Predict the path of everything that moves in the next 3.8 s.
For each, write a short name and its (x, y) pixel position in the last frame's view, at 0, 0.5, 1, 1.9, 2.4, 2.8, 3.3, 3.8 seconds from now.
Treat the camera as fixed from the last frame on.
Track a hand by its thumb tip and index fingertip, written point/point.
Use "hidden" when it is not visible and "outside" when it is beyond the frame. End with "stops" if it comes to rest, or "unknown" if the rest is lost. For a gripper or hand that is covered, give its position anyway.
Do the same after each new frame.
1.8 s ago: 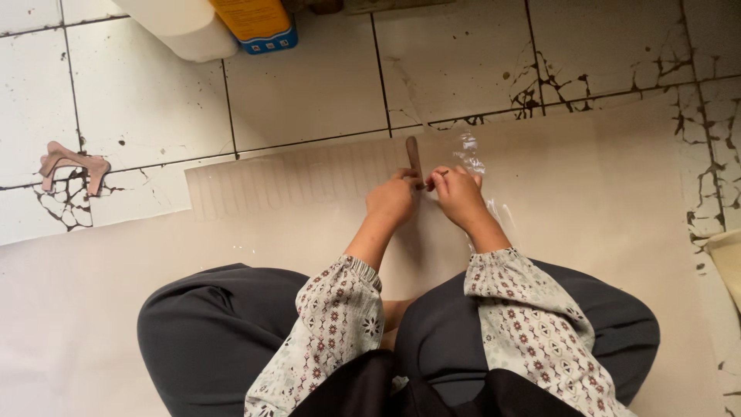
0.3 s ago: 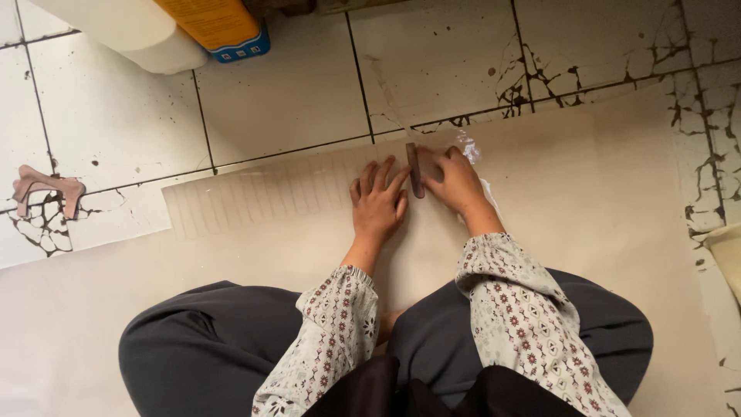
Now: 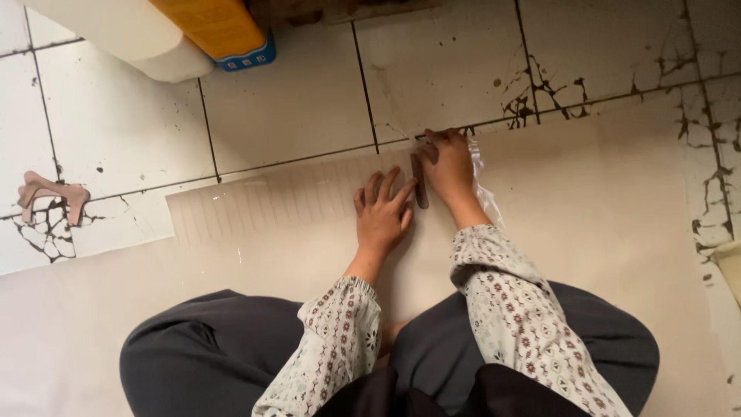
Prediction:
clear plastic offcut: (396, 119) (434, 117) (450, 116) stops
left hand: (408, 206)/(413, 180) (406, 207)/(412, 183) (406, 207)/(413, 183) (400, 203)/(409, 178) (401, 201)/(410, 177) (400, 201)/(408, 176) (438, 218)/(416, 183) (439, 217)/(429, 202)
right hand: (423, 152)/(426, 136) (468, 127)/(467, 128) (469, 134)/(469, 117) (426, 203)/(418, 167) (425, 201)/(419, 166) (426, 201)/(419, 165) (430, 162)/(426, 163) (421, 177)/(420, 179)

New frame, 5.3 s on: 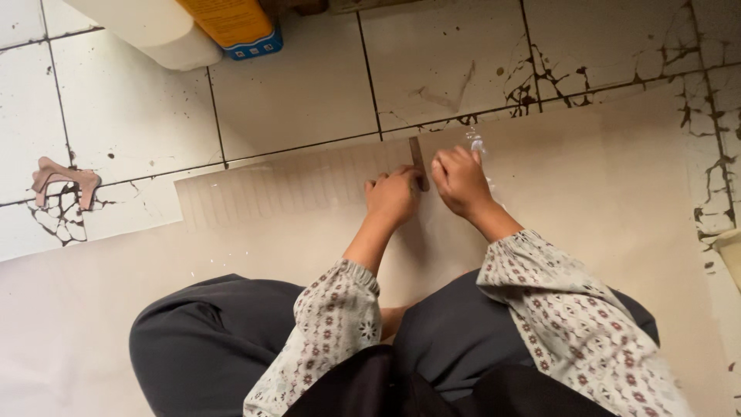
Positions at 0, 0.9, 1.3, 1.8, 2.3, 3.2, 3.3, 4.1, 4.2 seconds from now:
left hand: (411, 190)/(419, 190) (416, 192)/(421, 166) (417, 190)/(420, 165) (417, 191)/(421, 165) (431, 190)/(431, 175) (449, 209)/(440, 180) (449, 211)/(440, 184) (442, 206)/(428, 174) (435, 209)/(430, 173)
right hand: (435, 165)/(436, 169) (439, 190)/(431, 153) (437, 190)/(431, 152) (437, 190)/(431, 153) (445, 182)/(433, 151) (428, 173)/(429, 178) (429, 172)/(430, 177) (442, 142)/(437, 144) (446, 163)/(443, 164)

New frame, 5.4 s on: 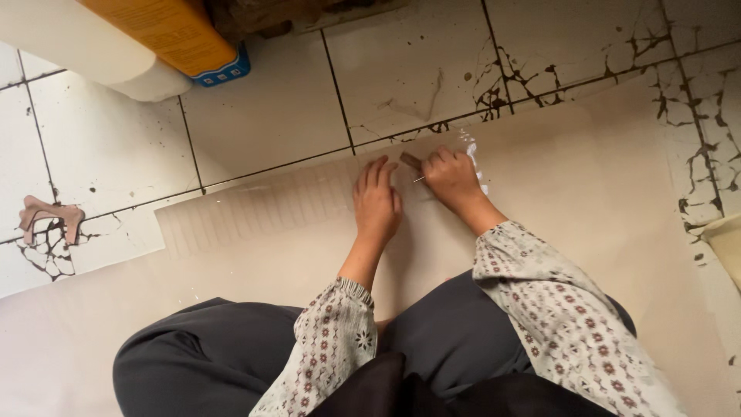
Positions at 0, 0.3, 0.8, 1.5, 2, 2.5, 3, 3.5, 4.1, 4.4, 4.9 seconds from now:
thin metal marking tool: (420, 178) hidden hidden hidden hidden hidden hidden hidden (407, 142) (413, 140) hidden
left hand: (391, 192)/(393, 165) (403, 199)/(410, 171) (405, 201)/(416, 173) (403, 199)/(411, 169) (400, 199)/(410, 169) (406, 207)/(418, 180) (443, 216)/(423, 188) (443, 212)/(435, 202) (420, 217)/(421, 183) (418, 214)/(420, 180) (406, 207)/(421, 184)
right hand: (426, 169)/(429, 167) (437, 165)/(432, 148) (434, 176)/(428, 154) (432, 191)/(417, 157) (430, 191)/(416, 157) (427, 189)/(415, 156) (430, 161)/(428, 160) (421, 175)/(419, 177) (416, 145)/(411, 143) (424, 142)/(420, 142) (432, 191)/(430, 190)

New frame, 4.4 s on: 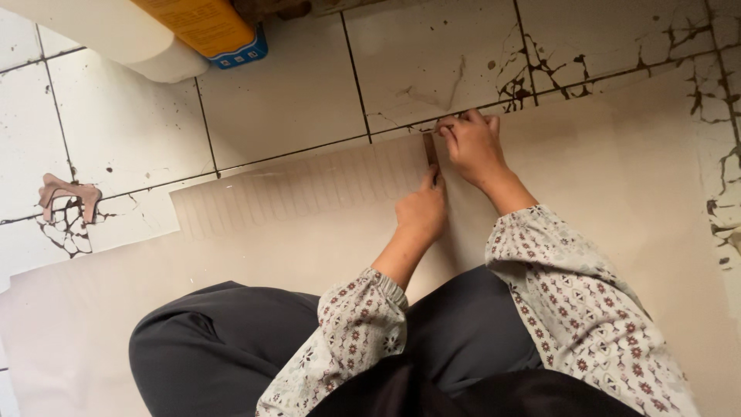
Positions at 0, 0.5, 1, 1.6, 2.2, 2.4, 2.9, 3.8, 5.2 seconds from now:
left hand: (433, 206)/(437, 171) (421, 198)/(437, 175) (396, 177)/(407, 155) (424, 191)/(436, 162) (424, 192)/(437, 161) (423, 192)/(437, 162) (443, 201)/(443, 174) (457, 209)/(451, 199) (430, 199)/(446, 176)
right hand: (443, 133)/(439, 132) (448, 183)/(446, 182) (446, 173)/(430, 164) (460, 170)/(451, 139) (453, 180)/(443, 144) (453, 180)/(443, 145) (454, 167)/(447, 149) (447, 169)/(448, 175) (464, 173)/(462, 178)

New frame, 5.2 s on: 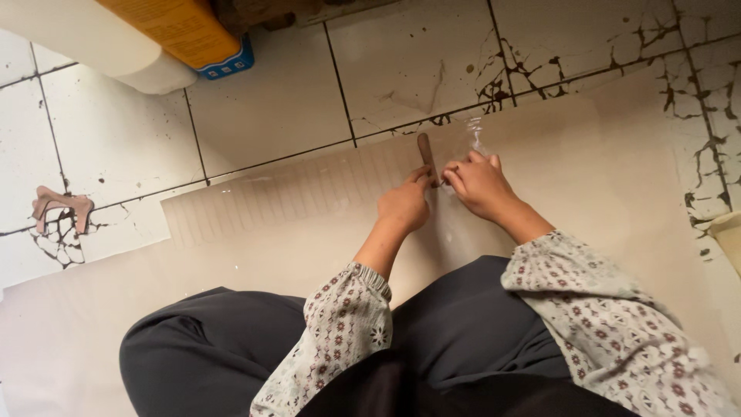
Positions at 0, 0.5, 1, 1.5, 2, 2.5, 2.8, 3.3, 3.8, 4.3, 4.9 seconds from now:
narrow brown template strip: (428, 160) (439, 154) (444, 162) (441, 160) stops
left hand: (417, 202)/(433, 179) (395, 195)/(405, 176) (425, 195)/(435, 161) (425, 194)/(434, 156) (422, 194)/(432, 159) (421, 194)/(432, 158) (423, 194)/(432, 159) (452, 204)/(445, 175) (462, 209)/(445, 176) (451, 216)/(444, 177) (434, 196)/(446, 177)
right hand: (449, 175)/(448, 180) (444, 164)/(450, 157) (457, 173)/(445, 142) (457, 173)/(437, 140) (452, 173)/(438, 139) (450, 173)/(438, 138) (450, 174)/(439, 139) (447, 153)/(446, 155) (443, 150)/(441, 152) (445, 129)/(442, 130) (453, 184)/(451, 181)

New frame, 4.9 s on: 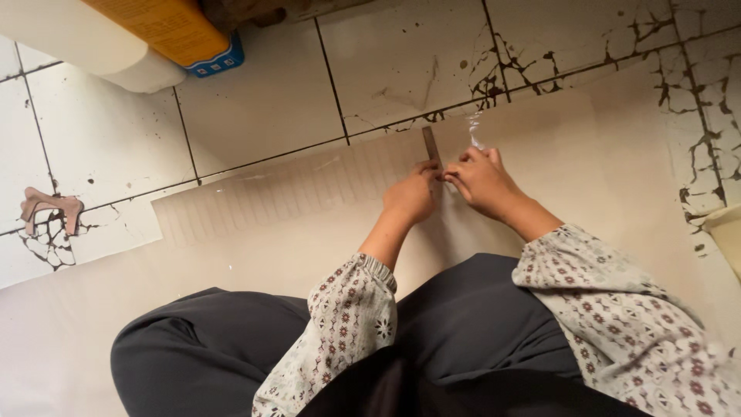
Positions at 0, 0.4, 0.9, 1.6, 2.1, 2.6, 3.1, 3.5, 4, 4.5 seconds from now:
left hand: (429, 193)/(441, 174) (416, 183)/(424, 167) (434, 190)/(434, 155) (430, 196)/(438, 157) (431, 197)/(440, 157) (450, 197)/(448, 179) (469, 203)/(446, 171) (469, 201)/(445, 169) (452, 204)/(449, 169) (437, 197)/(451, 174)
right hand: (448, 180)/(446, 178) (442, 167)/(423, 156) (457, 150)/(461, 136) (454, 176)/(444, 139) (454, 175)/(443, 138) (455, 171)/(444, 137) (450, 160)/(448, 166) (447, 140)/(445, 143) (461, 137)/(456, 138) (467, 172)/(461, 175)

